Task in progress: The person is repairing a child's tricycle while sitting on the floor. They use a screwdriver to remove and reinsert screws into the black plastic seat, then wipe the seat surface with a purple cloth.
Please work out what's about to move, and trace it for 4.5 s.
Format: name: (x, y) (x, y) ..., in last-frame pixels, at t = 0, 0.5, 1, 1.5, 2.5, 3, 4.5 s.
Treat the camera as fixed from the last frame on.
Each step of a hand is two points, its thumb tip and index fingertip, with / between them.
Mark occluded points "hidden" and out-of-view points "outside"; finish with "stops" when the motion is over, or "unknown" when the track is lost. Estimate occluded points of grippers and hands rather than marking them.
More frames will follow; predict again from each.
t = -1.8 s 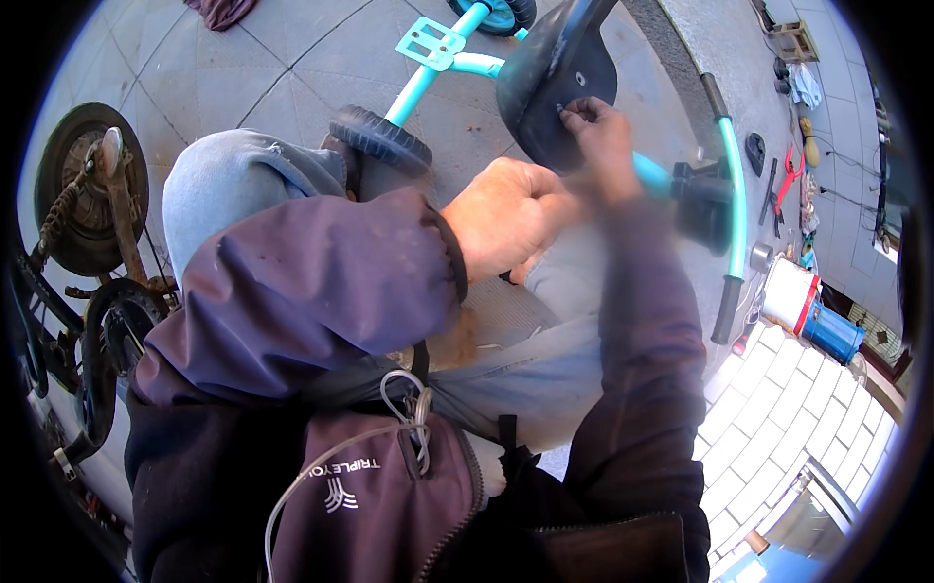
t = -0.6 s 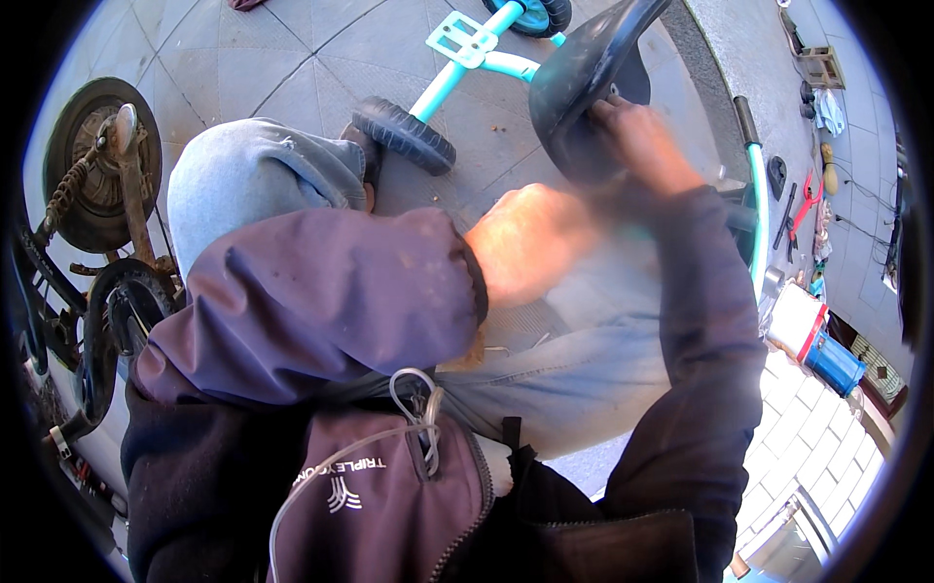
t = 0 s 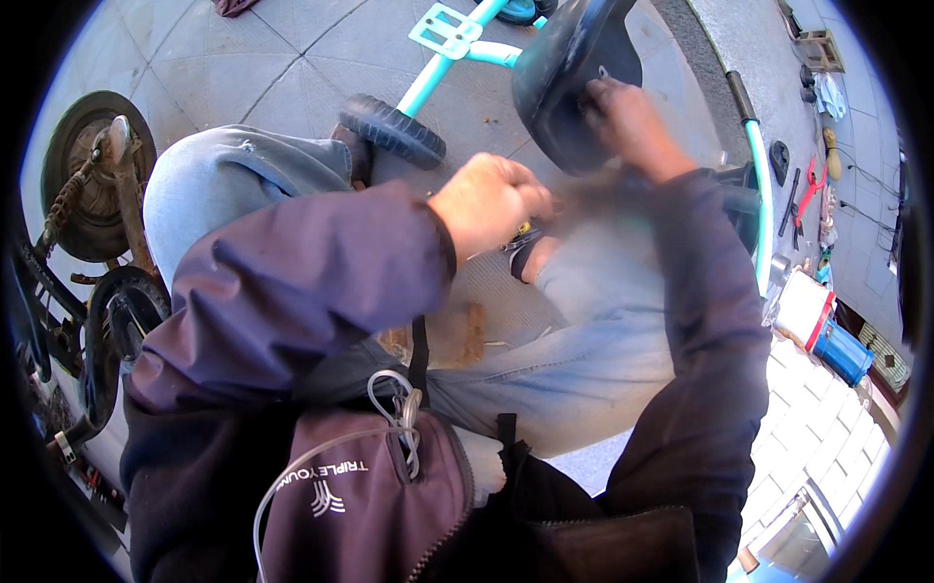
black plastic tricycle seat: (574, 80) (574, 80) (574, 80) (574, 80) (577, 97) (575, 99) (570, 98)
left hand: (551, 198)/(550, 217) (543, 116)/(551, 122) (554, 106)/(566, 111) (567, 98)/(581, 99) (558, 101)/(573, 106) (556, 96)/(572, 100) (537, 96)/(545, 109)
right hand: (590, 107)/(590, 97) (599, 109)/(618, 124) (598, 110)/(616, 125) (595, 108)/(614, 121) (592, 140)/(573, 161) (589, 141)/(574, 170) (584, 111)/(590, 102)

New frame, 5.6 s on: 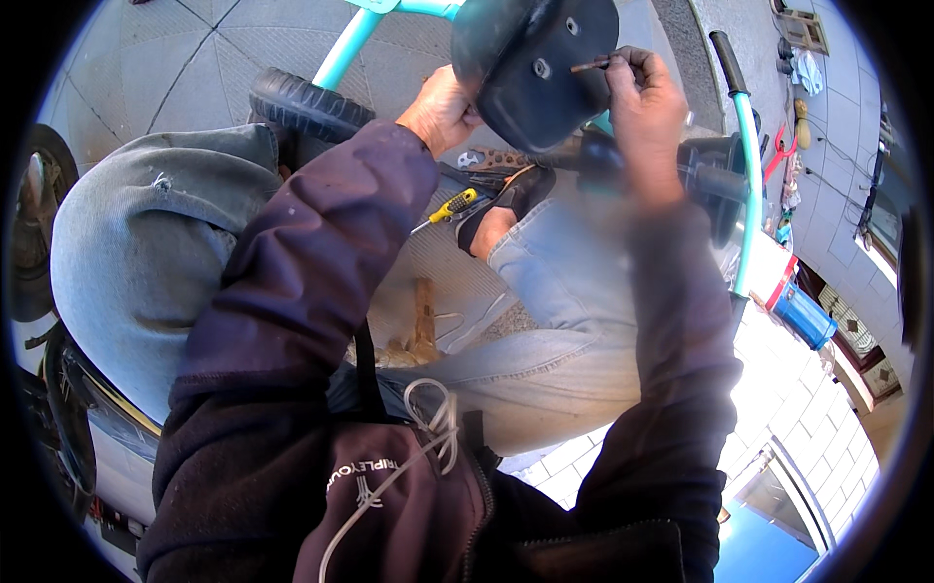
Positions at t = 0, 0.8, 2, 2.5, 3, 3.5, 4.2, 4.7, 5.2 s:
long rusty bolt: (590, 66) (535, 106) (558, 157) (547, 151) (600, 180) (585, 188) (569, 185) (578, 164) (569, 144)
dark metal washer: hidden hidden (564, 176) (545, 162) (574, 187) (579, 200) (578, 209) (572, 188) (565, 167)
left hand: (494, 57)/(498, 66) (487, 49)/(491, 73) (542, 153)/(556, 186) (515, 138)/(546, 153) (534, 158)/(581, 182) (545, 164)/(582, 208) (555, 164)/(568, 221) (541, 149)/(563, 196) (522, 137)/(556, 191)
right hand: (613, 61)/(611, 57) (536, 77)/(540, 69) (568, 214)/(595, 175) (555, 221)/(586, 171) (667, 202)/(694, 167) (602, 227)/(658, 207) (563, 252)/(600, 190) (591, 224)/(612, 162) (683, 153)/(604, 136)

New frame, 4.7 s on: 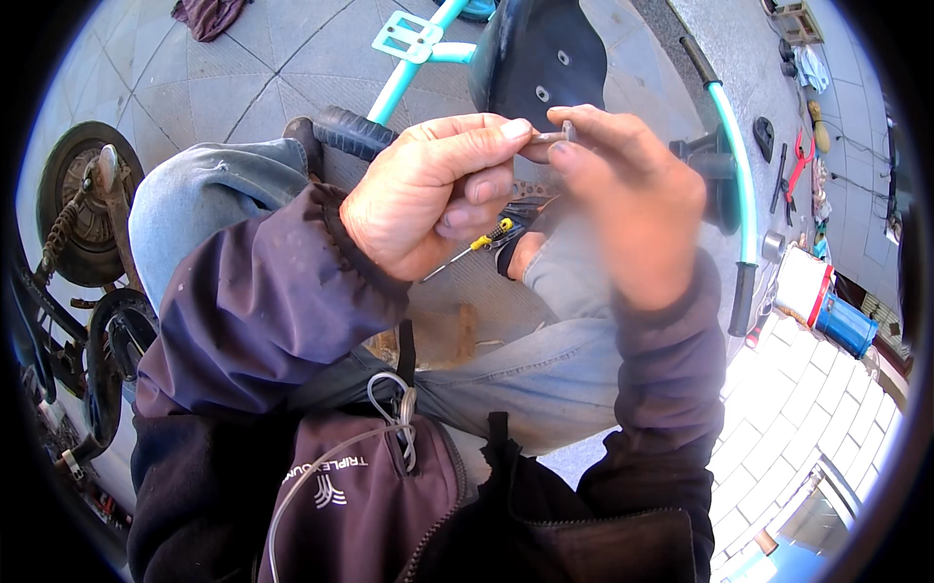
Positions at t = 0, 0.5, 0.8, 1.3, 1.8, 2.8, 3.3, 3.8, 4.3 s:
long rusty bolt: (549, 136) (543, 126) (544, 136) (538, 137) (529, 137) (559, 119) (543, 137) (587, 112) hidden
dark metal washer: (533, 138) (529, 129) (530, 138) (553, 136) (551, 135) (599, 115) (567, 130) hidden hidden
small metal washer: hidden hidden hidden hidden hidden (474, 152) (500, 145) (535, 136) (455, 15)
left hand: (508, 116)/(532, 149) (496, 111)/(529, 148) (504, 122)/(519, 148) (502, 119)/(517, 141) (495, 119)/(514, 138) (404, 57)/(529, 100) (491, 105)/(540, 128) (511, 126)/(524, 141) (403, 16)/(452, 31)
right hand: (550, 158)/(557, 117) (611, 104)/(560, 111) (545, 146)/(528, 123) (538, 161)/(542, 129) (541, 160)/(539, 124) (607, 119)/(585, 100) (564, 140)/(554, 115) (586, 112)/(560, 125) (568, 134)/(545, 162)

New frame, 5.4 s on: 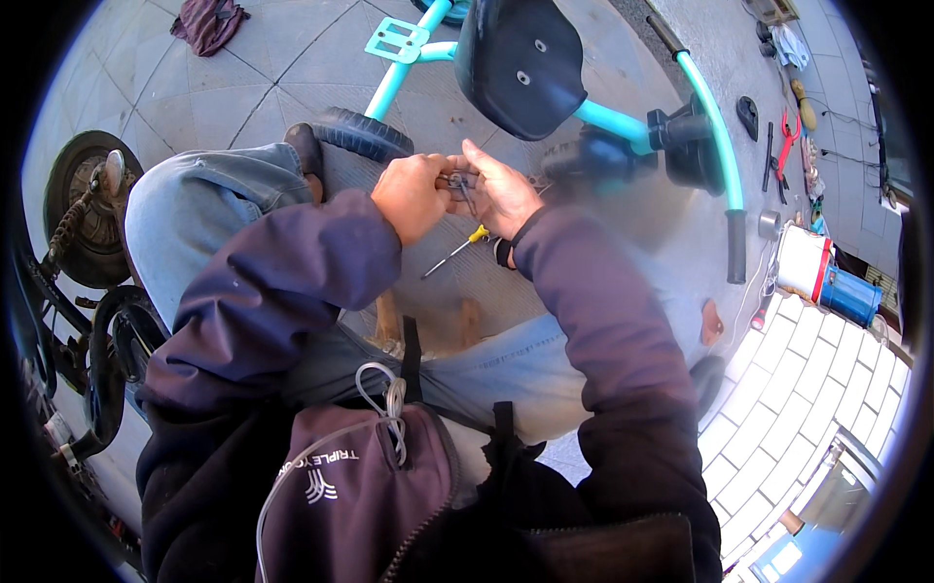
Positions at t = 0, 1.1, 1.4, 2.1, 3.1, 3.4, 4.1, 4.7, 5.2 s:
purple cloth: (209, 23) (209, 23) (209, 23) (209, 23) (209, 23) (209, 23) (209, 23) (209, 23) (226, 32)
long rusty bolt: (466, 191) (504, 181) hidden hidden hidden hidden hidden hidden hidden
left hand: (442, 192)/(450, 167) outside/(432, 11) (421, 14)/(409, 29) (367, 36)/(363, 42) (251, 82)/(248, 75) (207, 98)/(206, 98) (233, 84)/(226, 82) (236, 76)/(228, 71) (230, 75)/(233, 73)
right hand: (470, 142)/(442, 164) (490, 163)/(489, 162) (475, 164)/(474, 165) (476, 136)/(476, 141) (467, 147)/(471, 139) (480, 107)/(491, 96) (487, 135)/(492, 81) (493, 149)/(491, 108) (507, 170)/(513, 121)

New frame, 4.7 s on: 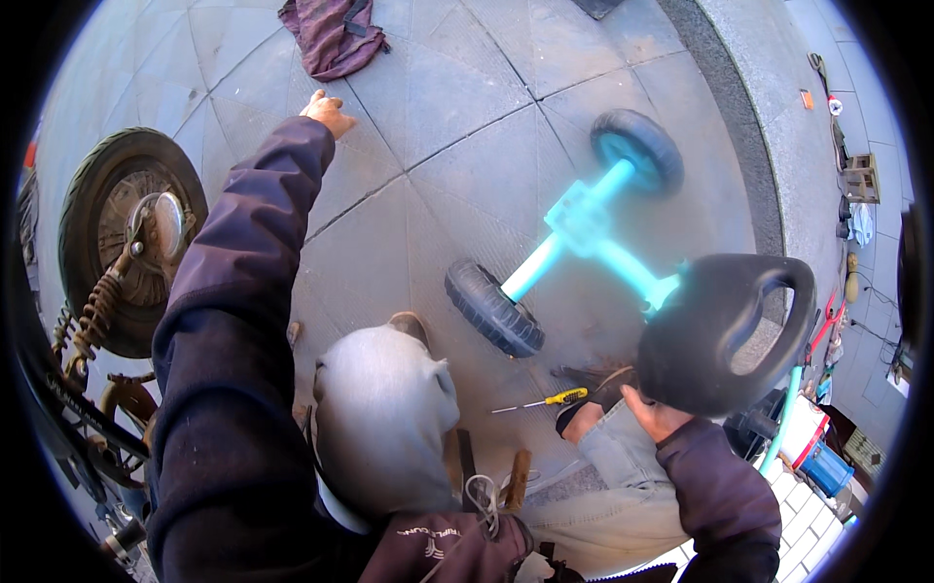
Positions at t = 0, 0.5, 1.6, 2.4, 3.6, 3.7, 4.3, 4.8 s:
purple cloth: (333, 35) (349, 46) (640, 564) (698, 560) (610, 575) outside (625, 580) (647, 554)
left hand: (352, 123)/(341, 106) (337, 99)/(340, 96) outside/(643, 498) (588, 498)/(621, 429) (546, 474)/(547, 457) (550, 460)/(551, 444) (570, 450)/(577, 436) (655, 374)/(612, 331)
right hand: (626, 394)/(642, 355) (627, 413)/(652, 368) (591, 488)/(685, 430) (708, 471)/(706, 450) (585, 462)/(583, 453) (614, 493)/(604, 485) (579, 486)/(596, 469) (624, 454)/(637, 427)

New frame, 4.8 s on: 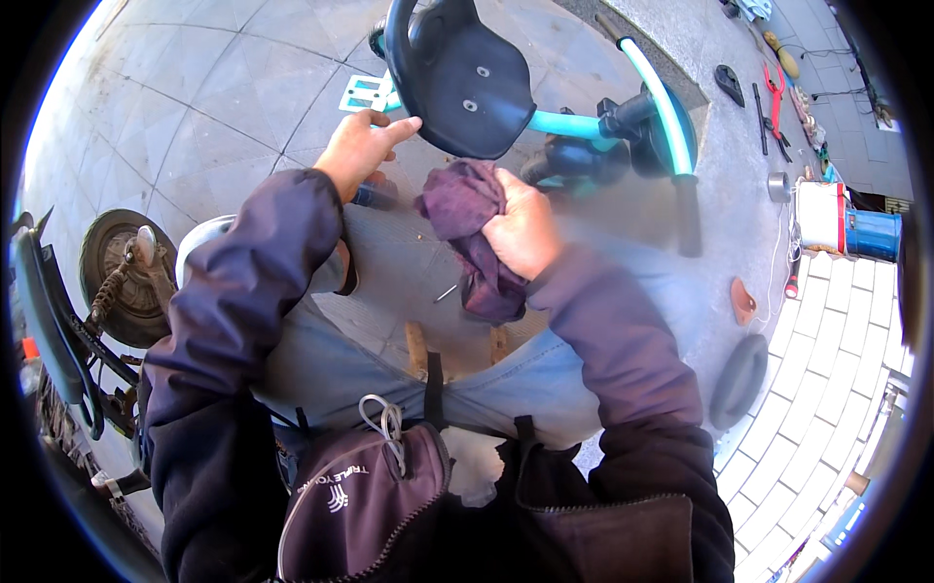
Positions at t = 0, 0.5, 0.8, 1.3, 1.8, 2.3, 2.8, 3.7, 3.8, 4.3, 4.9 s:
black plastic tricycle seat: (460, 79) (463, 76) (462, 75) (461, 77) (501, 25) (256, 138) (318, 284) (321, 284) (334, 284) (356, 279) (340, 264)
purple cloth: (470, 230) (453, 232) (454, 233) (448, 234) (445, 230) (516, 190) (618, 178) (456, 236) (529, 150) (525, 107) (499, 53)
left hand: (416, 117)/(394, 128) (430, 105)/(392, 116) (432, 84)/(395, 85) (422, 81)/(402, 80) outside (182, 147)/(207, 135) (287, 246)/(304, 234) (320, 254)/(313, 223) (322, 252)/(317, 222) (325, 244)/(321, 217) (327, 248)/(327, 222)
right hand: (463, 202)/(468, 178) (474, 224)/(467, 200) (477, 223)/(472, 198) (469, 225)/(466, 204) (458, 217)/(462, 195) (547, 151)/(546, 125) (641, 154)/(668, 125) (483, 242)/(444, 235) (569, 137)/(529, 105) (539, 116)/(512, 78) (507, 36)/(526, 16)

